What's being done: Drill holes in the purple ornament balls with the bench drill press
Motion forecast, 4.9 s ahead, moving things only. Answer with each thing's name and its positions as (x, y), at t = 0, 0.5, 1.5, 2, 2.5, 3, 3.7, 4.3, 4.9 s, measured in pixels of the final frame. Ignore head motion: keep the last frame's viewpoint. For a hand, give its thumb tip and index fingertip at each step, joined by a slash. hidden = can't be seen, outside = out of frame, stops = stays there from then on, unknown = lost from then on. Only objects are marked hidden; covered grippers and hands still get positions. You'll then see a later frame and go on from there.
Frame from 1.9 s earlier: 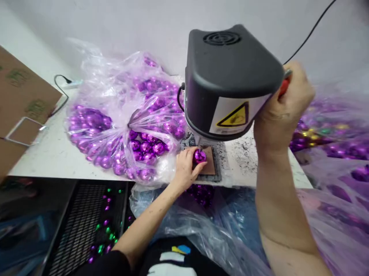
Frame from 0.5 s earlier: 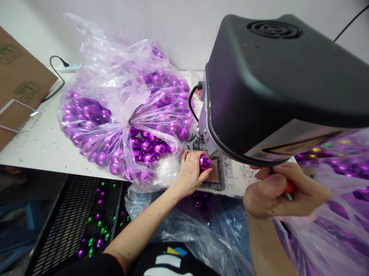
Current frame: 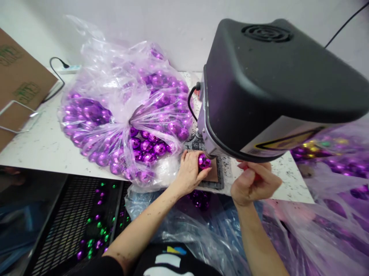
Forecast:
red-handled drill press lever: (256, 175) (345, 134) (343, 108) (341, 102) (343, 128) (287, 181) (266, 179) (349, 123) (351, 118)
purple ornament ball: (204, 161) (204, 193) hidden hidden hidden hidden hidden hidden hidden
purple ornament ball: hidden hidden (189, 170) (201, 162) (203, 161) (204, 161) (204, 161) (202, 190) hidden
left hand: (209, 167)/(205, 153) (209, 201)/(207, 183) (191, 177)/(192, 159) (207, 168)/(204, 153) (208, 167)/(203, 153) (208, 167)/(204, 154) (208, 167)/(203, 154) (203, 195)/(204, 177) (170, 151)/(165, 144)
right hand: (248, 167)/(243, 165) (352, 112)/(304, 121) (362, 82)/(302, 107) (362, 78)/(302, 105) (334, 109)/(299, 121) (262, 168)/(269, 163) (250, 169)/(247, 163) (363, 101)/(302, 116) outside/(309, 116)

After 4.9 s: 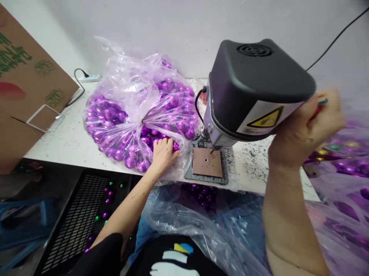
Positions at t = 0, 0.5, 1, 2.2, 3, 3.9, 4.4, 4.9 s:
red-handled drill press lever: (317, 108) (309, 95) (309, 96) (315, 113) (278, 166) (291, 144) hidden hidden
purple ornament ball: hidden (194, 159) (205, 158) (209, 158) (209, 158) (209, 158) (212, 202) hidden
left hand: (177, 149)/(173, 143) (198, 162)/(193, 148) (207, 163)/(206, 149) (214, 162)/(209, 153) (214, 163)/(210, 151) (215, 163)/(209, 152) (209, 200)/(206, 175) (157, 161)/(146, 152)
right hand: (325, 90)/(293, 110) (309, 79)/(292, 103) (310, 80)/(293, 103) (305, 100)/(287, 111) (259, 159)/(257, 152) (286, 138)/(274, 132) (318, 99)/(286, 105) (315, 102)/(290, 100)

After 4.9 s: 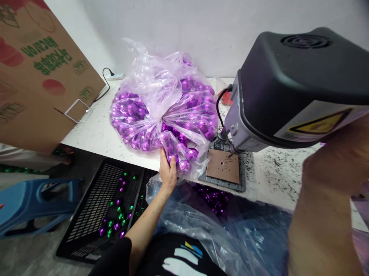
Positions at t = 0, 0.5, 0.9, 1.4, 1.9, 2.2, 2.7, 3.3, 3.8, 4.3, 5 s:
red-handled drill press lever: hidden hidden hidden outside outside outside outside outside (335, 171) (330, 177) (302, 178)
purple ornament ball: hidden hidden hidden (186, 152) (214, 164) (213, 161) (222, 158) (226, 160) stops
left hand: (171, 157)/(161, 148) (182, 169)/(188, 151) (180, 174)/(184, 171) (184, 157)/(191, 147) (219, 168)/(214, 159) (217, 159)/(214, 153) (226, 164)/(222, 150) (232, 165)/(226, 153) (231, 165)/(227, 154) stops
right hand: outside/(348, 101) outside/(340, 100) outside/(337, 115) outside/(340, 102) outside/(347, 102) outside/(349, 103) outside/(352, 102) outside/(349, 102) (319, 158)/(305, 152) (310, 162)/(298, 158) (290, 169)/(284, 167)

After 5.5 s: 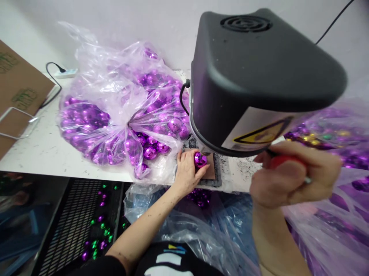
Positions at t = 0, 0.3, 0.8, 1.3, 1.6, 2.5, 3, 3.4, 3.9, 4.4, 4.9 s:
red-handled drill press lever: (287, 163) (306, 134) (307, 139) (320, 120) (316, 93) (320, 97) (321, 95) (289, 169) (278, 176) (268, 178) (285, 173)
purple ornament ball: (200, 160) (197, 174) hidden hidden hidden hidden hidden hidden hidden hidden hidden
purple ornament ball: hidden hidden hidden (151, 148) (186, 166) (200, 159) stops
left hand: (206, 163)/(201, 153) (204, 183)/(198, 165) (167, 155)/(169, 150) (162, 153)/(154, 139) (187, 165)/(188, 154) (201, 164)/(201, 152) (205, 163)/(202, 154) stops
right hand: (273, 154)/(256, 147) (325, 124)/(281, 123) (322, 130)/(283, 126) (333, 104)/(287, 115) (325, 69)/(288, 102) (328, 72)/(282, 102) (323, 72)/(282, 102) (263, 159)/(265, 152) (252, 162)/(252, 160) (246, 166)/(246, 158) (259, 156)/(254, 149)

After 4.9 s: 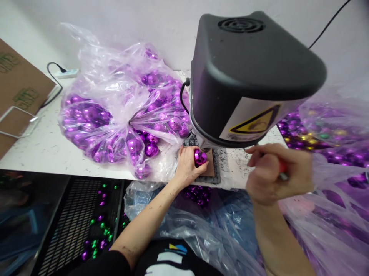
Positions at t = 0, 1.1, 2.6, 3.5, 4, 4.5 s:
red-handled drill press lever: (279, 165) (313, 117) (281, 163) (273, 168) (264, 170) (284, 156)
purple ornament ball: hidden (152, 145) (200, 158) stops
left hand: (205, 161)/(200, 151) (160, 151)/(154, 138) (204, 162)/(201, 151) stops
right hand: (256, 150)/(251, 143) (304, 95)/(280, 109) (260, 151)/(260, 147) (254, 155)/(247, 154) (249, 158)/(244, 158) (267, 148)/(257, 143)

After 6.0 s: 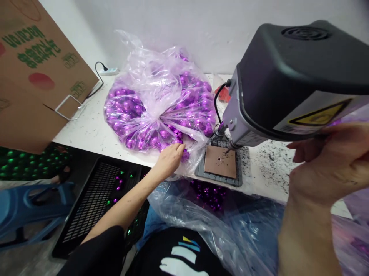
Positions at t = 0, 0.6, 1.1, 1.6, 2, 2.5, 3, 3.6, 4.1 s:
red-handled drill press lever: hidden outside outside outside outside (346, 154) (322, 167) (304, 170) outside
purple ornament ball: (183, 154) (189, 151) (213, 157) (223, 155) stops
left hand: (184, 153)/(187, 149) (193, 156)/(192, 141) (219, 162)/(213, 147) (225, 160)/(224, 146) (229, 162)/(225, 149) stops
right hand: (358, 127)/(331, 132) outside/(339, 107) outside/(338, 104) outside/(334, 104) outside/(335, 105) (327, 142)/(317, 140) (296, 155)/(284, 155) (284, 160)/(280, 153) outside/(328, 114)

